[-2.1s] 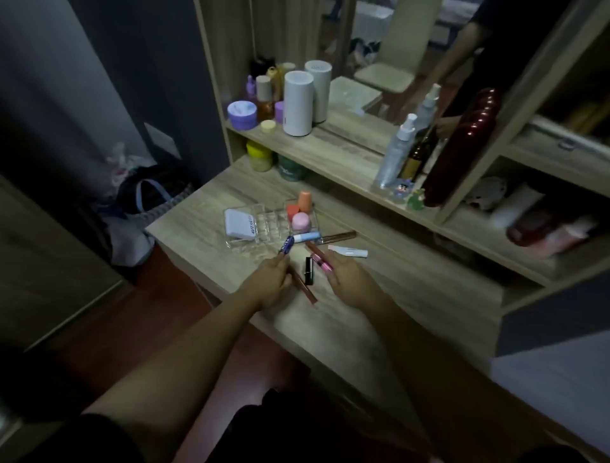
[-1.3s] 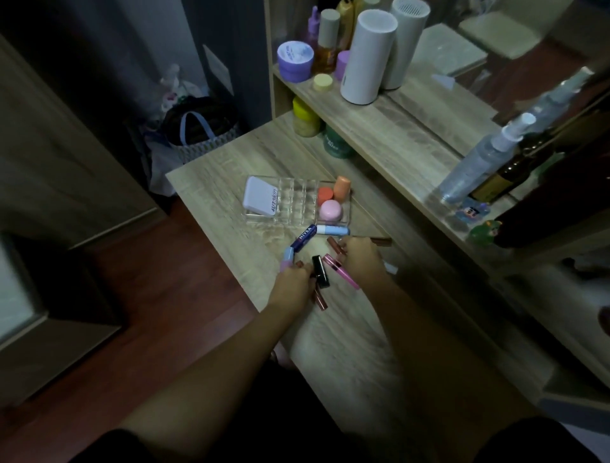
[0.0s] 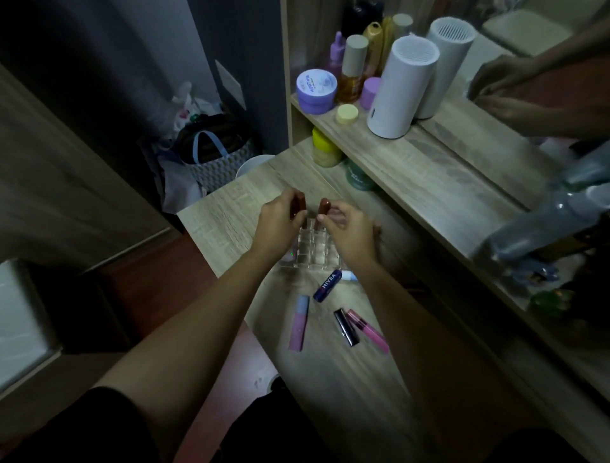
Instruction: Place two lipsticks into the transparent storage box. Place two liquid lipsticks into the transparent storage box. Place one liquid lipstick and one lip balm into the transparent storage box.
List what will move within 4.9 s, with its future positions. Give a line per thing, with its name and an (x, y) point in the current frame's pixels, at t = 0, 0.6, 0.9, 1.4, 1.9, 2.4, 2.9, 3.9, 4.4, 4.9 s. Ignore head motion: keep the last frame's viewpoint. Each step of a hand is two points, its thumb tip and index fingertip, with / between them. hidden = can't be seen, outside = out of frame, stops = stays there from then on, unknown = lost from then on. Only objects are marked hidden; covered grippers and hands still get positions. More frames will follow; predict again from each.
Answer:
slim brown lipstick: (299, 203) (304, 218) (307, 223) stops
slim reddish-brown lipstick: (324, 208) (318, 221) stops
blue and pink liquid lipstick: (299, 322) (299, 322) (299, 322) (306, 324) (308, 282) (295, 235) (299, 232) (306, 239) stops
brown liquid lipstick with silver top: hidden hidden hidden hidden (360, 260) (351, 216) (344, 219) (337, 221) stops
left hand: (304, 214)/(300, 202) (303, 229)/(298, 208) (299, 273)/(292, 259) (313, 312)/(296, 312) (311, 267)/(307, 260) (303, 229)/(289, 218) (309, 235)/(296, 228) (318, 263)/(304, 258) (363, 324)/(353, 300) (378, 325)/(350, 303)
right hand: (322, 220)/(324, 206) (322, 234)/(326, 215) (370, 260)/(369, 253) (386, 290)/(380, 279) (363, 248)/(361, 231) (353, 215)/(357, 197) (344, 222)/(346, 204) (364, 254)/(369, 232) (402, 311)/(399, 293) (399, 320)/(403, 304)

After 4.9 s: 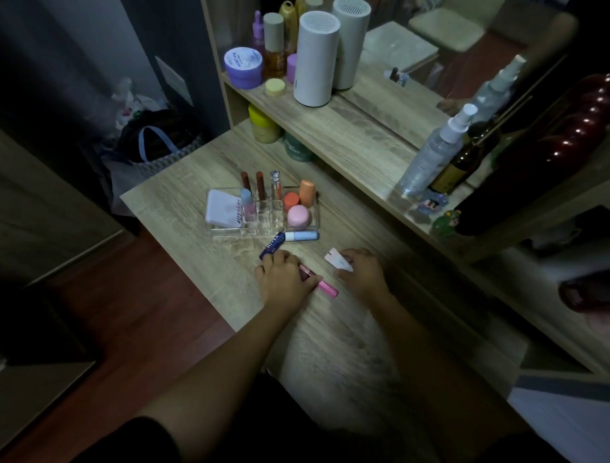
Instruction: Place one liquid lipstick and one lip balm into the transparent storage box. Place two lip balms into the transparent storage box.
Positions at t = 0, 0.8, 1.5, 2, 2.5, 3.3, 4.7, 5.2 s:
bright pink liquid lipstick: (319, 282) (250, 203) (254, 199) (258, 203) (260, 209) (258, 202) stops
white squeeze tube of lip balm: (340, 262) (296, 218) (286, 207) (279, 194) (277, 207) (276, 201) stops
navy Nivea lip balm: (273, 245) (273, 245) (273, 245) (273, 245) (273, 245) (273, 245) (267, 248) (244, 236)
light blue lip balm: (301, 236) (301, 236) (301, 236) (301, 236) (301, 236) (301, 236) (308, 249) (306, 238)
left hand: (320, 273)/(295, 260) (244, 198)/(243, 189) (253, 185)/(256, 174) (259, 188)/(262, 183) (259, 197)/(255, 186) (258, 193)/(254, 177) (268, 257)/(264, 244) (252, 247)/(242, 244)
right hand: (339, 267)/(342, 255) (296, 209)/(296, 206) (295, 191)/(289, 190) (283, 191)/(280, 189) (281, 202)/(282, 194) (292, 198)/(293, 185) (316, 253)/(313, 239) (308, 245)/(310, 233)

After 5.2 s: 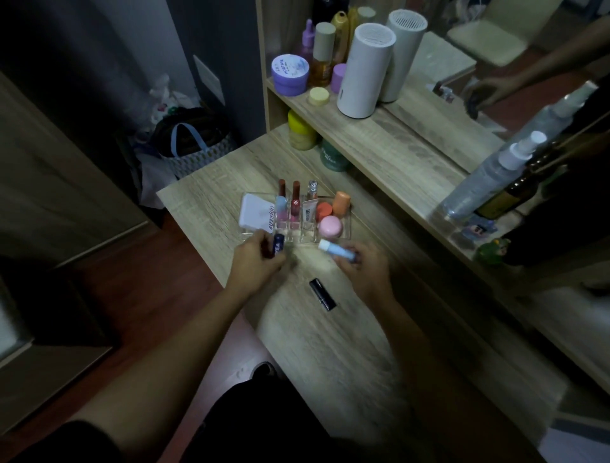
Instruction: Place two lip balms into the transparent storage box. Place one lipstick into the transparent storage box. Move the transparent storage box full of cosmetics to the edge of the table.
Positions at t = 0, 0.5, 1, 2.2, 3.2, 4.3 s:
navy Nivea lip balm: (277, 244) (271, 218) (277, 223) stops
light blue lip balm: (338, 251) (303, 224) (294, 224) stops
black lipstick: (322, 294) (322, 294) (322, 294) (314, 226) (491, 418) (491, 418)
left hand: (284, 255)/(274, 252) (278, 226)/(272, 216) (279, 228)/(277, 220) (302, 282)/(298, 254) (282, 267)/(281, 252) (272, 240)/(261, 205)
right hand: (340, 259)/(343, 246) (304, 228)/(310, 212) (298, 229)/(302, 213) (319, 231)/(324, 214) (314, 235)/(327, 216) (314, 251)/(341, 221)

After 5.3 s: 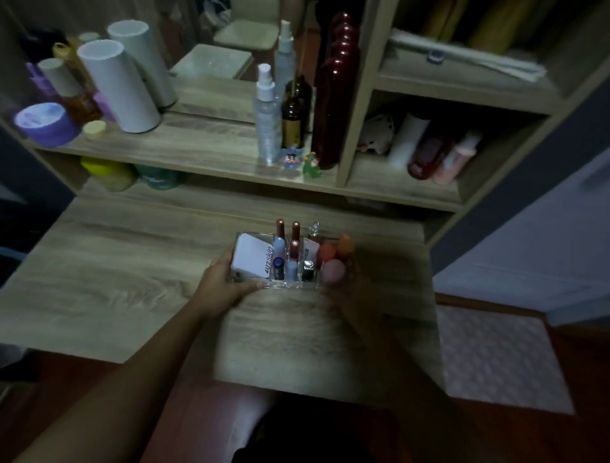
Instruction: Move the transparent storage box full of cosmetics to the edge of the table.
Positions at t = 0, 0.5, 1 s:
transparent storage box: (292, 262) (314, 251) (316, 248)
left hand: (264, 285)/(251, 241) (281, 270)/(277, 228) (287, 267)/(275, 224)

